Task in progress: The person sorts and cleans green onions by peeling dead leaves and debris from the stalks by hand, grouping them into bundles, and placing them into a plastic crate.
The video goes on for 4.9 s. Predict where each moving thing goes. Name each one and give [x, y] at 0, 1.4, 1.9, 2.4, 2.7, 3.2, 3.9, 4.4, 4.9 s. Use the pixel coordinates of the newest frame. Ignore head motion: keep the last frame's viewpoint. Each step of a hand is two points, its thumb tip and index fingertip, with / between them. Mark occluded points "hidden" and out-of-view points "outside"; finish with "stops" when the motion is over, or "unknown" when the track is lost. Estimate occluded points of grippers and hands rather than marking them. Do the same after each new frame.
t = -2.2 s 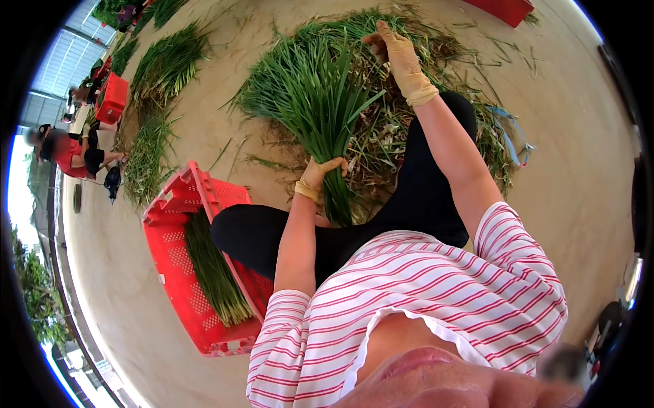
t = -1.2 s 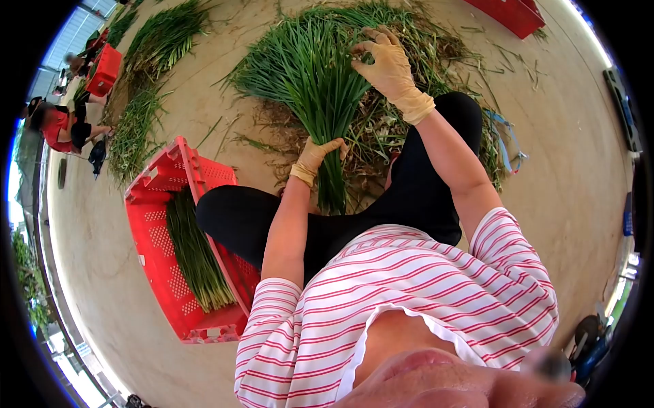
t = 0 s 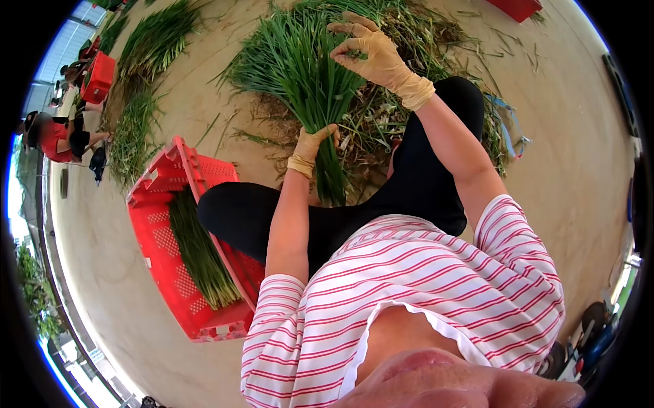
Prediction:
left hand: [335, 124]/[335, 126] [329, 122]/[331, 127] [329, 122]/[334, 116] [330, 122]/[331, 112] [323, 118]/[329, 122] [337, 124]/[338, 126] [340, 127]/[341, 130] stops
right hand: [338, 57]/[335, 54] [324, 82]/[323, 79] [326, 85]/[326, 81] [329, 84]/[325, 79] [331, 80]/[332, 76] [336, 34]/[336, 29] [332, 59]/[332, 57] [335, 69]/[335, 60] [339, 70]/[335, 63]

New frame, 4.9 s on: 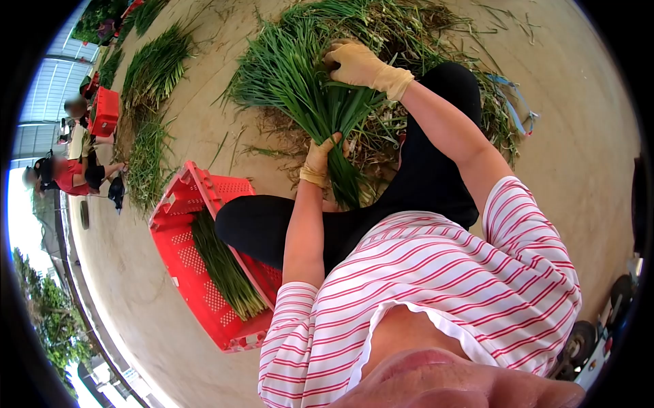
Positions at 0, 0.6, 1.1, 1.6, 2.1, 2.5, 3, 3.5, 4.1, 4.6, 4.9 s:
right hand: [327, 77]/[323, 70] [316, 65]/[316, 58] [315, 71]/[316, 62] [314, 59]/[312, 52] [330, 32]/[331, 31] [332, 53]/[335, 51] [359, 14]/[353, 21] [319, 47]/[318, 49] [315, 51]/[315, 53] [360, 9]/[354, 14] [331, 42]/[326, 35]

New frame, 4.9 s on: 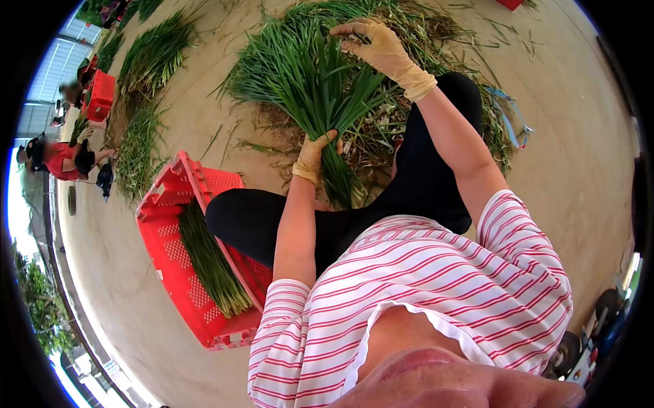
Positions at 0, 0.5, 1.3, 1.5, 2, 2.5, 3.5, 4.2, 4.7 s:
bundle of cleaned green onions: [320, 114] [315, 111] [294, 115] [290, 117] [302, 100] [324, 103] [328, 102] [336, 102] [335, 103]
left hand: [335, 130]/[337, 131] [330, 126]/[332, 124] [294, 105]/[289, 102] [299, 118]/[302, 98] [327, 114]/[324, 104] [344, 122]/[343, 111] [346, 121]/[344, 114] [353, 123]/[349, 119] [353, 122]/[348, 118]
right hand: [342, 41]/[338, 34] [344, 38]/[341, 36] [316, 149]/[307, 138] [317, 153]/[308, 147] [303, 72]/[298, 71] [320, 58]/[315, 47] [344, 34]/[335, 28] [323, 51]/[320, 54] [322, 52]/[319, 53]

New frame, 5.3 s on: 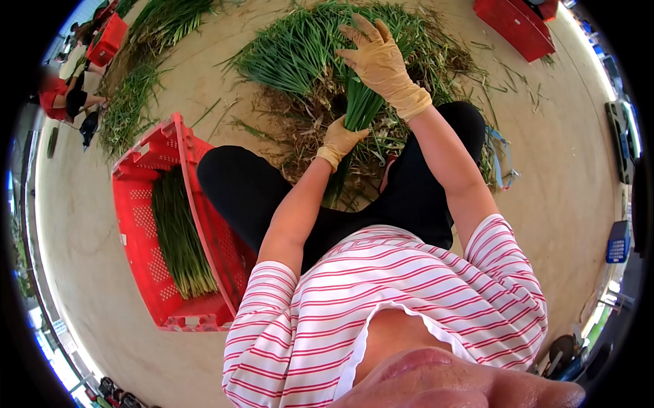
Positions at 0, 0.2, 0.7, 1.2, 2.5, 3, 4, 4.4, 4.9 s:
bundle of cleaned green onions: [360, 110] [359, 108] [358, 102] [353, 102] [296, 88] [146, 195] [178, 227] stops
single green onion: hidden hidden hidden hidden hidden hidden hidden [159, 271] [171, 192]
left hand: [368, 130]/[360, 119] [367, 130]/[360, 119] [365, 127]/[359, 117] [362, 128]/[356, 118] [307, 105]/[283, 80] [136, 195]/[127, 188] [194, 305]/[195, 294] [161, 269]/[167, 264] [111, 293]/[108, 288]
right hand: [357, 47]/[350, 41] [356, 41]/[354, 36] [413, 26]/[410, 21] [390, 40]/[390, 36] [261, 96]/[263, 73] [303, 109]/[303, 84] [320, 137]/[314, 121] [230, 176]/[210, 152] [182, 164]/[173, 160]

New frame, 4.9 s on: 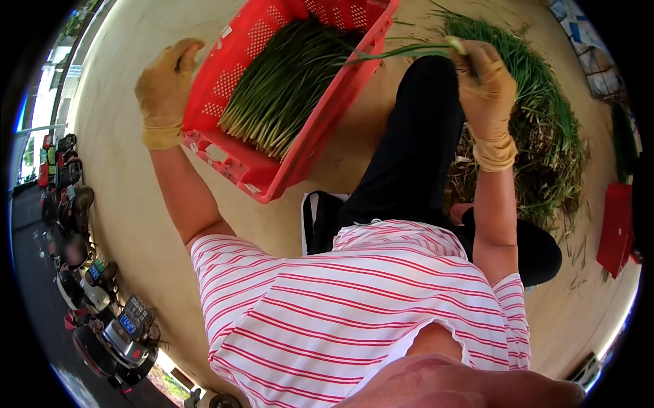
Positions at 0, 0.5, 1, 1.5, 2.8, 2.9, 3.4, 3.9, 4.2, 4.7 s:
single green onion: [409, 49] [335, 110] [282, 98] hidden hidden hidden hidden hidden hidden hidden
bundle of green onions with dry roots: hidden [497, 65] [497, 65] [497, 65] [465, 57] [465, 58] [473, 60] [479, 64] [480, 66] [491, 55]
left hand: [193, 51]/[194, 45] [329, 88]/[352, 91] [294, 100]/[290, 95] [457, 54]/[457, 53] [461, 94]/[457, 96] [463, 95]/[458, 97] [469, 90]/[468, 95] [473, 93]/[472, 98] [474, 94]/[472, 99] [479, 71]/[480, 76]
right hand: [453, 51]/[453, 41] [340, 144]/[327, 133] [510, 124]/[516, 120] [506, 104]/[512, 110] [479, 110]/[482, 108] [475, 108]/[477, 107] [488, 104]/[488, 106] [486, 107]/[485, 103] [477, 109]/[473, 107] [488, 114]/[483, 97]

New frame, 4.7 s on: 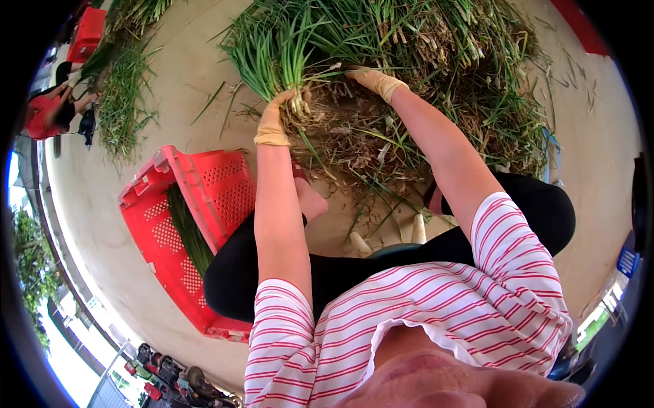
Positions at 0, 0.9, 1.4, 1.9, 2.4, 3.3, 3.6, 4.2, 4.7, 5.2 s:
bundle of green onions with dry roots: [276, 59] [250, 113] [336, 100] [366, 172] [371, 166] [200, 203] [193, 207] [183, 224] [206, 199] [197, 191]
left hand: [291, 89]/[301, 85] [240, 157]/[257, 157] [340, 173]/[317, 142] [388, 196]/[342, 131] [367, 174]/[365, 160] [108, 254]/[110, 245] [115, 260]/[120, 254] [117, 262]/[126, 262] [118, 248]/[129, 251] [113, 258]/[123, 259]
right hand: [360, 82]/[338, 72] [418, 49]/[406, 50] [315, 155]/[305, 125] [364, 224]/[357, 173] [359, 202]/[353, 175] [481, 151]/[465, 148] [377, 176]/[382, 150] [444, 117]/[420, 102] [431, 122]/[421, 133] [342, 176]/[324, 156]

